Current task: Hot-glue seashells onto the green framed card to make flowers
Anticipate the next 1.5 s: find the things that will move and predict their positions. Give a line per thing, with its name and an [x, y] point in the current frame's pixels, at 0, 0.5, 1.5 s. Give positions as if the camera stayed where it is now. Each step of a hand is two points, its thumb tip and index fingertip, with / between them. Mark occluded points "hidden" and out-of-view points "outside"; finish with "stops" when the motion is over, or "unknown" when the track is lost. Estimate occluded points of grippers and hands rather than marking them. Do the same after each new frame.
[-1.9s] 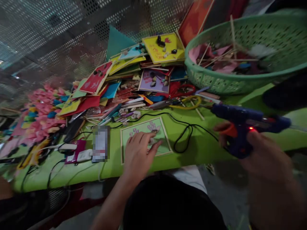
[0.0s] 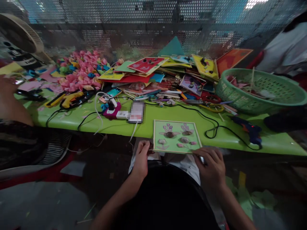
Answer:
green framed card with flower design: [177, 137] [178, 144] [178, 103]
left hand: [149, 142]/[150, 145] [159, 144]/[165, 144] unknown
right hand: [196, 154]/[193, 152] [203, 158]/[206, 147] [194, 110]/[199, 105]

